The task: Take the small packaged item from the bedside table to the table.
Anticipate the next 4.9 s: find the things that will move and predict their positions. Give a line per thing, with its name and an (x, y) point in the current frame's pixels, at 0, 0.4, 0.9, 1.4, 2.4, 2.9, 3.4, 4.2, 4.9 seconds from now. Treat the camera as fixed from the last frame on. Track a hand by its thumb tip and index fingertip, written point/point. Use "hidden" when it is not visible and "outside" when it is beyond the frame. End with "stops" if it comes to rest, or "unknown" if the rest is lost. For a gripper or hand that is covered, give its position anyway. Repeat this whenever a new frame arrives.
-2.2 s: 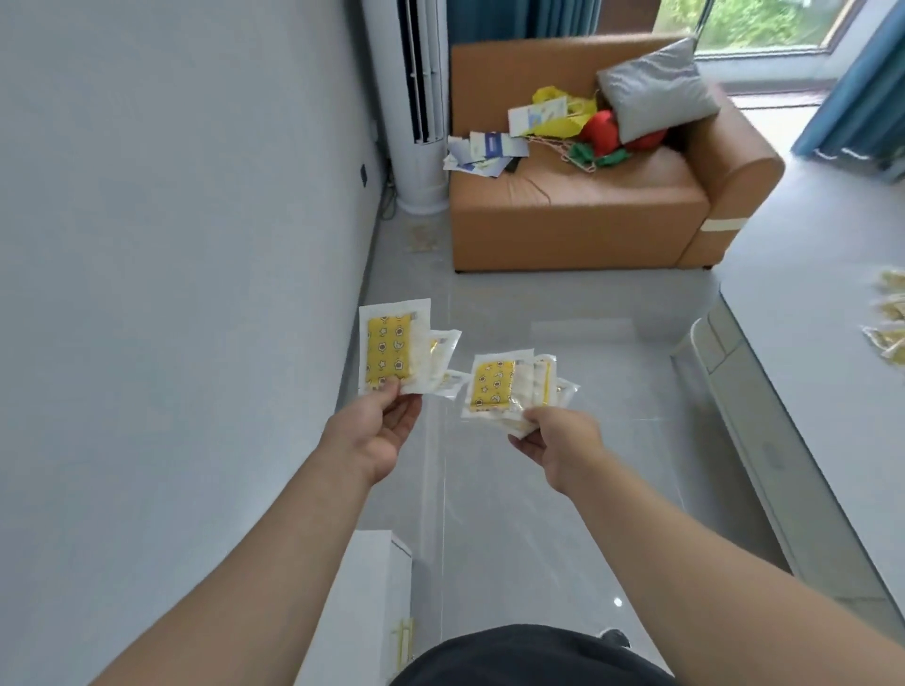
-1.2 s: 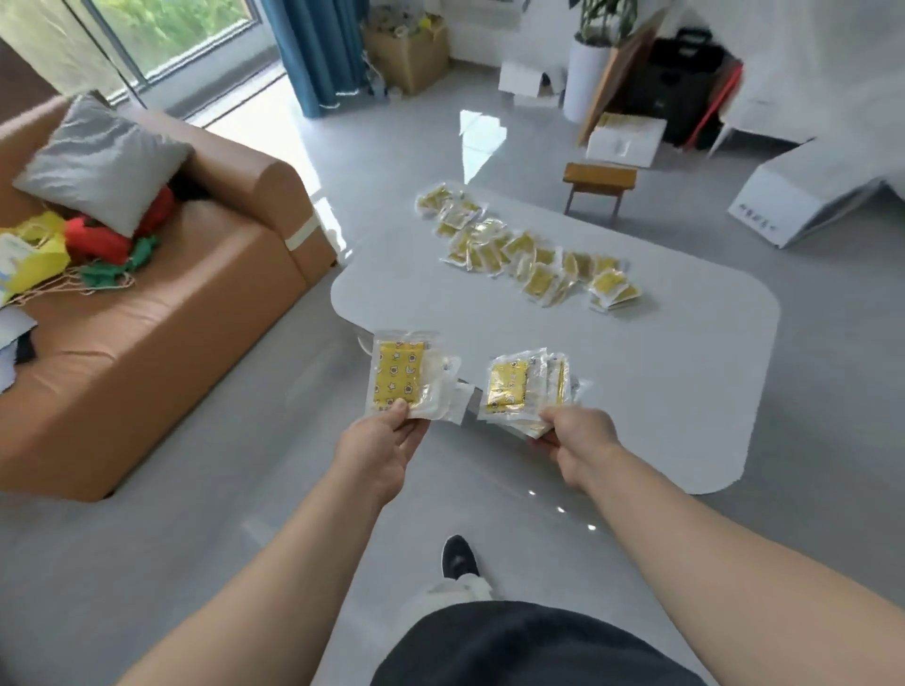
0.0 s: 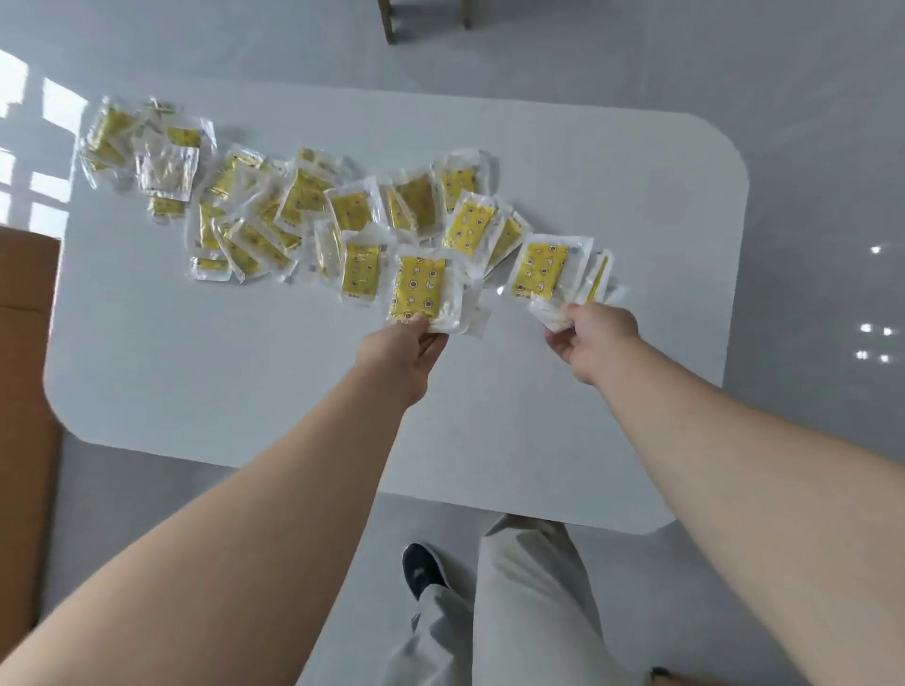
bunch of yellow packets: (426, 289) (440, 238) (437, 252) (422, 279) hidden hidden hidden hidden hidden
bunch of yellow packets: (554, 273) (535, 205) (535, 202) (530, 229) hidden hidden hidden hidden hidden
left hand: (430, 321)/(429, 322) (445, 264)/(446, 270) (438, 293)/(436, 296) (363, 415)/(369, 411) outside outside outside outside outside
right hand: (560, 313)/(566, 306) (544, 241)/(547, 240) (546, 237)/(553, 265) (455, 346)/(465, 373) outside outside outside outside outside

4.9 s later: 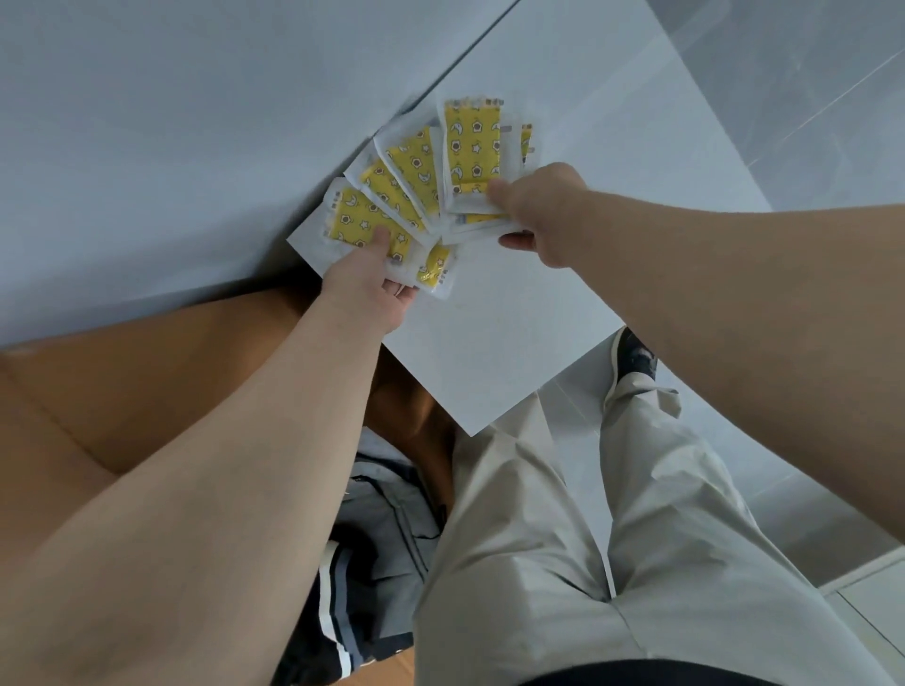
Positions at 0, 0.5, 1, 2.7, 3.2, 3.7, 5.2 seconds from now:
fanned bunch of yellow packets: (383, 223) (385, 219) (387, 214) hidden (360, 278) hidden outside
bunch of yellow packets: (477, 153) (477, 151) (520, 164) (424, 174) (635, 181) hidden outside
right hand: (493, 181)/(511, 191) (499, 191)/(506, 191) (538, 208)/(544, 203) (469, 197)/(474, 194) (648, 249)/(668, 232) outside outside

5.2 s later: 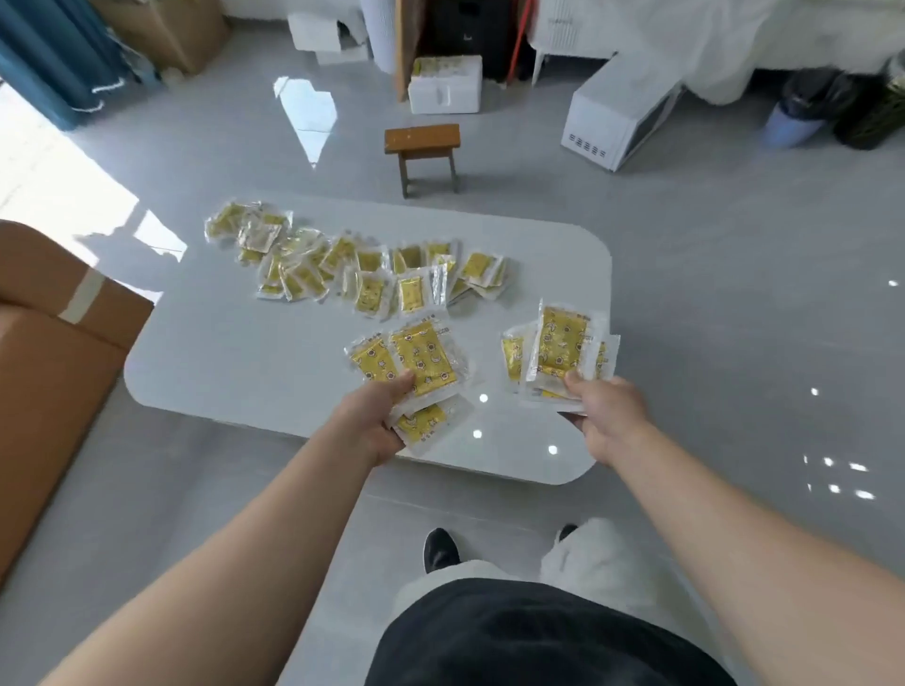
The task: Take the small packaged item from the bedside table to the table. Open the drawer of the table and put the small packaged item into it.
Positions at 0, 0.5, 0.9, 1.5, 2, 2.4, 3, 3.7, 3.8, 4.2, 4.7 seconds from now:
fanned bunch of yellow packets: (412, 371) (484, 288) (479, 292) (478, 308) stops
bunch of yellow packets: (559, 349) (562, 260) (522, 264) (525, 283) stops
left hand: (421, 381)/(419, 379) (496, 295)/(492, 299) (488, 297)/(485, 304) (525, 279)/(512, 298) (597, 208)/(586, 220) (609, 172)/(612, 171) (569, 36)/(572, 31) (388, 26)/(389, 16) (375, 33)/(376, 23) (384, 79)/(382, 70) (430, 148)/(430, 145)
right hand: (560, 375)/(573, 378) (571, 261)/(580, 275) (530, 267)/(540, 273) (558, 254)/(568, 264) (639, 178)/(644, 191) (652, 106)/(663, 120) outside outside outside (334, 66)/(333, 54) (405, 146)/(402, 153)

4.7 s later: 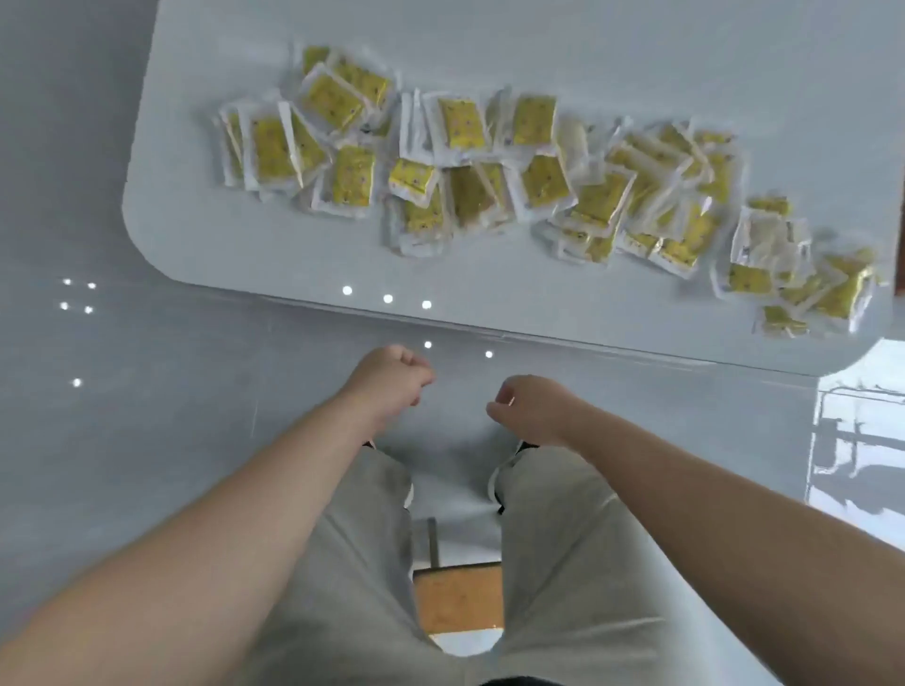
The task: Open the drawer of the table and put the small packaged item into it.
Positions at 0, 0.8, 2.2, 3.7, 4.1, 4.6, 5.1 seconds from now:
wide white drawer with handle: hidden (483, 337) (486, 368) (477, 387) stops
yellow packet in clear wrapper: (474, 194) (474, 194) (474, 194) (474, 194) (474, 194) (472, 202) (483, 284)
left hand: (430, 374)/(428, 373) (461, 376)/(453, 354) (478, 364)/(465, 364) (502, 360)/(491, 362) (465, 287)/(444, 259) (444, 292)/(418, 260) (449, 309)/(447, 315)
right hand: (492, 402)/(501, 408) (488, 377)/(493, 363) (556, 381)/(552, 388) (542, 374)/(536, 369) (532, 308)/(529, 276) (465, 245)/(469, 229) (503, 290)/(511, 279)

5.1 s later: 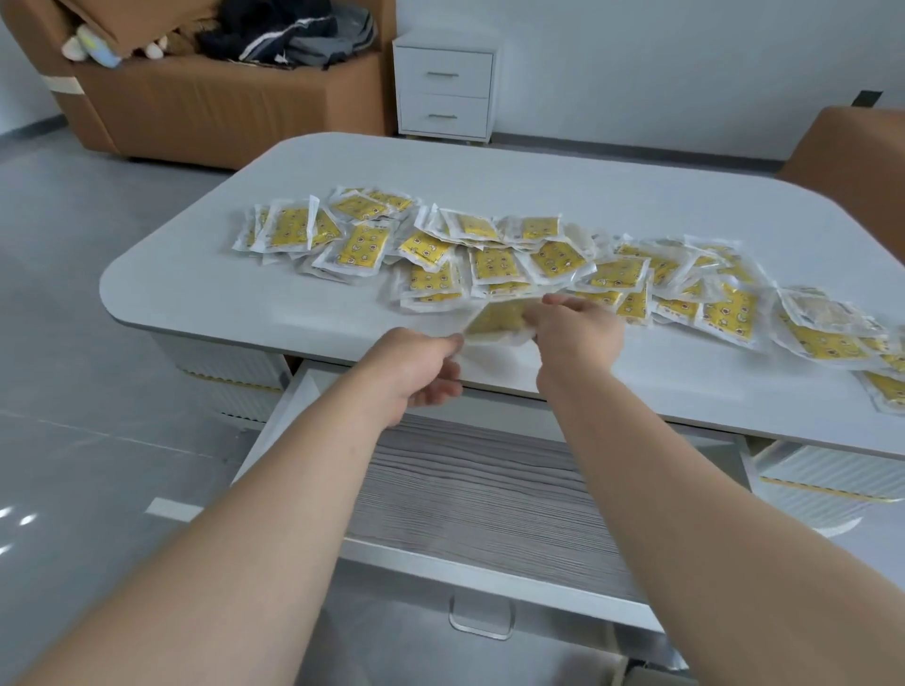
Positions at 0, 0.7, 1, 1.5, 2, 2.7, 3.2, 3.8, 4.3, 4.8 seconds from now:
yellow packet in clear wrapper: (501, 320) (426, 410) (379, 477) (311, 486) (314, 497) stops
yellow packet in clear wrapper: hidden hidden hidden hidden hidden (486, 378) (466, 421) (366, 484) (361, 496) (353, 506)
yellow packet in clear wrapper: (431, 277) (431, 277) (431, 277) (431, 277) (431, 277) (508, 339) (523, 349) (436, 461) (443, 454) (410, 496)
left hand: (458, 337)/(453, 357) (428, 389)/(424, 359) (376, 463)/(376, 455) (289, 479)/(293, 452) (331, 427)/(321, 435) (462, 352)/(452, 346) (445, 400)/(435, 390) (340, 473)/(341, 469) (362, 439)/(337, 446) (396, 484)/(391, 454)
right hand: (527, 313)/(536, 301) (463, 394)/(457, 357) (467, 374)/(458, 360) (417, 377)/(399, 373) (429, 307)/(442, 271) (494, 373)/(545, 299) (504, 380)/(502, 388) (451, 469)/(446, 465) (436, 486)/(436, 461) (444, 474)/(464, 497)

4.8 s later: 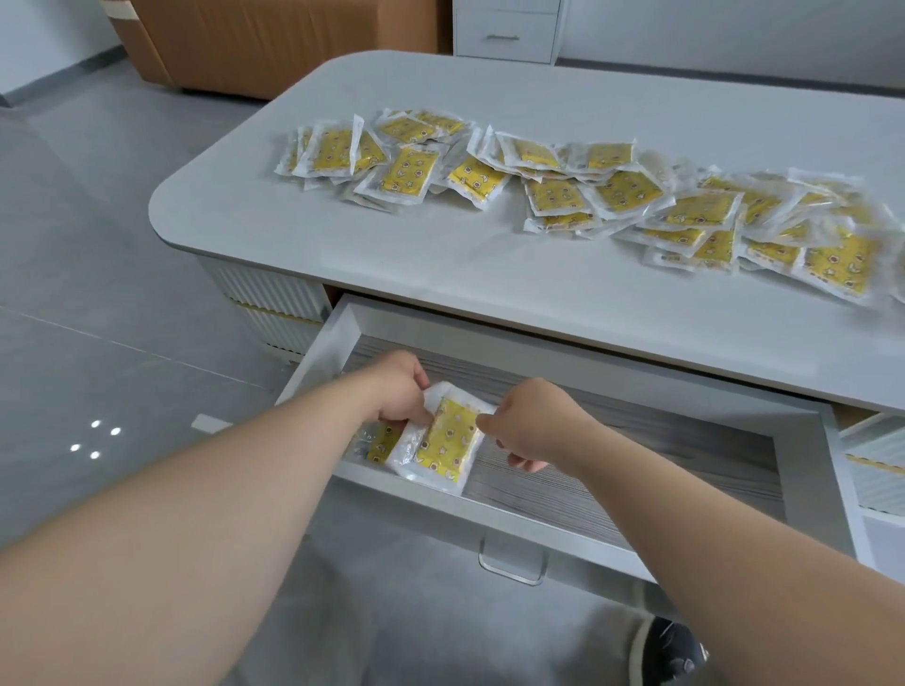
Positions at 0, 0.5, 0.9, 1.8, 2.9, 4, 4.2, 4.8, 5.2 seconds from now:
yellow packet in clear wrapper: (445, 437) (452, 447) (465, 454) stops
yellow packet in clear wrapper: (564, 222) (564, 222) (564, 222) (571, 275) (530, 455) (504, 467) stops
yellow packet in clear wrapper: hidden hidden hidden (708, 275) (674, 463) (584, 486) (586, 487) (573, 487) (573, 487)
left hand: (432, 424)/(428, 394) (464, 415)/(436, 399) (576, 251)/(566, 222) (572, 281)/(558, 279) (536, 430)/(528, 404) (507, 454)/(502, 420) (519, 446)/(524, 414) (510, 441)/(514, 409) (587, 298)/(552, 322)
right hand: (482, 418)/(502, 443) (507, 337)/(530, 365) (672, 255)/(692, 215) (695, 288)/(694, 300) (662, 438)/(643, 417) (585, 476)/(582, 453) (584, 475)/(581, 450) (576, 468)/(581, 428) (649, 349)/(647, 354)

